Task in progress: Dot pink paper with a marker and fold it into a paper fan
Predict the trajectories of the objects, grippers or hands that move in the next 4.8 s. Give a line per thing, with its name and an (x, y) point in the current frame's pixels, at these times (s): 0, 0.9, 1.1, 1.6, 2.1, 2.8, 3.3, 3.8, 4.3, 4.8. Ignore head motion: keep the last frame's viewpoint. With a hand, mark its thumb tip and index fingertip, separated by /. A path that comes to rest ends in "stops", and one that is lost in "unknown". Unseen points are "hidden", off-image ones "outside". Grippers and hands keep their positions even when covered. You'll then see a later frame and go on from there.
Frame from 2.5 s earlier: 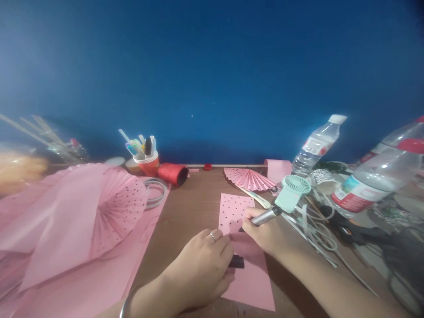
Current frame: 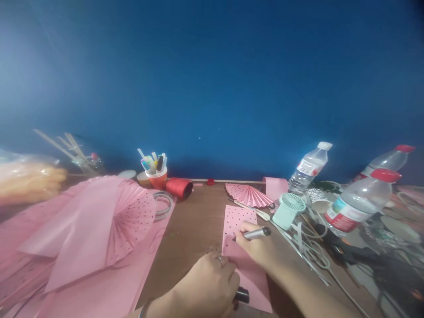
silver and black marker: (252, 234) (257, 238) (265, 239) (255, 239) (251, 252) (254, 246) (262, 230) (263, 234) (273, 247) (279, 241)
black marker cap: (242, 295) (241, 293) (242, 295) (221, 239) stops
left hand: (234, 305)/(230, 285) (236, 303)/(231, 287) (236, 304)/(231, 289) (222, 275)/(226, 234) (218, 274)/(227, 237) (222, 278)/(227, 236) (223, 276)/(227, 237) stops
right hand: (245, 231)/(251, 242) (250, 244)/(262, 250) (249, 238)/(257, 248) (244, 237)/(256, 248) (235, 248)/(247, 258) (242, 249)/(256, 257) (257, 238)/(268, 242) (254, 234)/(265, 243) (259, 249)/(272, 258) (267, 245)/(280, 252)

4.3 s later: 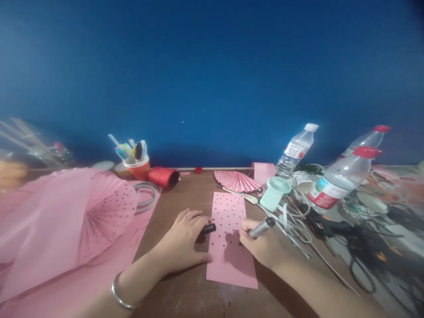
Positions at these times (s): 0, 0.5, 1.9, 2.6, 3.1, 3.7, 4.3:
silver and black marker: (258, 230) (264, 224) (261, 254) (240, 265) (241, 251) (263, 253) (257, 258)
left hand: (209, 261)/(214, 223) (210, 260)/(214, 222) (213, 260)/(214, 223) (207, 250)/(214, 225) stops
right hand: (245, 233)/(257, 241) (253, 229)/(265, 234) (238, 246)/(243, 257) (224, 263)/(234, 273) (225, 249)/(234, 259) (239, 251)/(252, 263) (245, 259)/(257, 266)

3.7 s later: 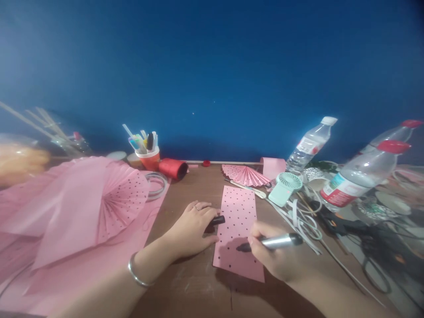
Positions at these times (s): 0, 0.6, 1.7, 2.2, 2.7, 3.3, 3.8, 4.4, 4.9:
pink dotted paper sheet: (238, 231) (238, 231) (238, 231) (238, 231) (238, 231) (244, 233) (189, 234) (194, 232) (223, 230)
silver and black marker: (272, 243) (265, 248) (274, 231) (280, 213) (275, 206) (274, 208) (270, 211) (263, 232) (261, 235)
black marker cap: (218, 220) (217, 220) (218, 220) (208, 210) (198, 204) (208, 198) hidden hidden (191, 194)
left hand: (217, 238)/(222, 214) (216, 238)/(222, 214) (216, 238)/(222, 214) (209, 224)/(213, 212) (200, 191)/(206, 202) (225, 212)/(214, 205) (206, 199)/(212, 204) (213, 198)/(217, 198) (208, 193)/(203, 194)
right hand: (248, 240)/(260, 251) (252, 248)/(265, 255) (260, 229)/(273, 240) (267, 203)/(264, 205) (270, 201)/(262, 198) (266, 200)/(260, 193) (264, 203)/(259, 193) (246, 225)/(246, 211) (249, 227)/(239, 221)

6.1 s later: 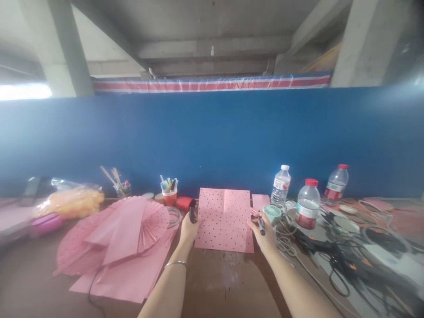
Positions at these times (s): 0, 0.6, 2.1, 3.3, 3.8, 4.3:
pink dotted paper sheet: (225, 220) (225, 231) (225, 234) (223, 230) (222, 229) (217, 229)
silver and black marker: (261, 224) (261, 225) (234, 226) hidden hidden (193, 212)
black marker cap: (193, 214) (191, 214) (217, 226) hidden hidden (187, 218)
left hand: (202, 220)/(196, 219) (196, 220)/(194, 218) (218, 227)/(221, 227) unknown
right hand: (250, 220)/(254, 217) (254, 220)/(255, 217) (230, 233)/(229, 229) (250, 220)/(248, 218) (250, 219)/(248, 219) (231, 239)/(222, 228)

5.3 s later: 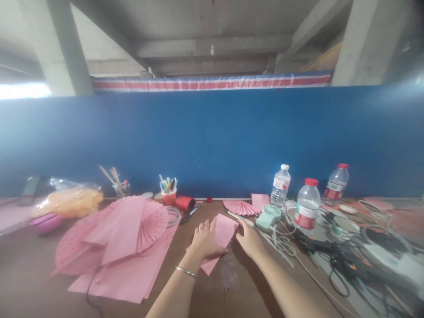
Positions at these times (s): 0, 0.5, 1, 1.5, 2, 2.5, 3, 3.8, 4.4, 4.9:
pink dotted paper sheet: (220, 238) (215, 229) (219, 231) (228, 259) (231, 251) (231, 253) (222, 250) (219, 249) (216, 242) (207, 243)
left hand: (227, 253)/(216, 217) (219, 244)/(224, 237) (222, 240)/(226, 242) (210, 266)/(210, 267) (202, 251)/(205, 242) (200, 247)/(207, 239) (199, 262)/(213, 240) (205, 281)/(223, 264) (204, 264)/(216, 255) (204, 259)/(213, 246)
right hand: (238, 230)/(237, 218) (236, 237)/(232, 225) (236, 241)/(232, 242) (251, 268)/(250, 274) (219, 287)/(209, 248) (219, 285)/(209, 255) (226, 259)/(221, 237) (232, 249)/(234, 224) (235, 231)/(235, 220) (244, 219)/(238, 219)

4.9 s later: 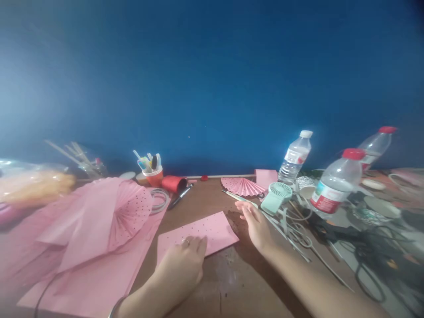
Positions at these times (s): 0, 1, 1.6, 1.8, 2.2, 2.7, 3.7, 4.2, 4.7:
pink dotted paper sheet: (197, 238) (212, 215) (223, 229) (223, 229) (224, 230) (226, 227) (224, 227) (220, 214) (223, 262)
left hand: (193, 259)/(205, 239) (172, 201)/(190, 197) (198, 220)/(203, 208) (198, 218)/(202, 209) (198, 218)/(202, 210) (198, 217)/(200, 210) (195, 213)/(198, 209) (184, 212)/(193, 206) (206, 296)/(213, 281)
right hand: (245, 207)/(238, 204) (241, 209)/(236, 207) (247, 205)/(244, 197) (247, 204)/(244, 198) (247, 204)/(245, 201) (249, 202)/(247, 201) (249, 203)/(247, 200) (255, 205)/(256, 205) unknown

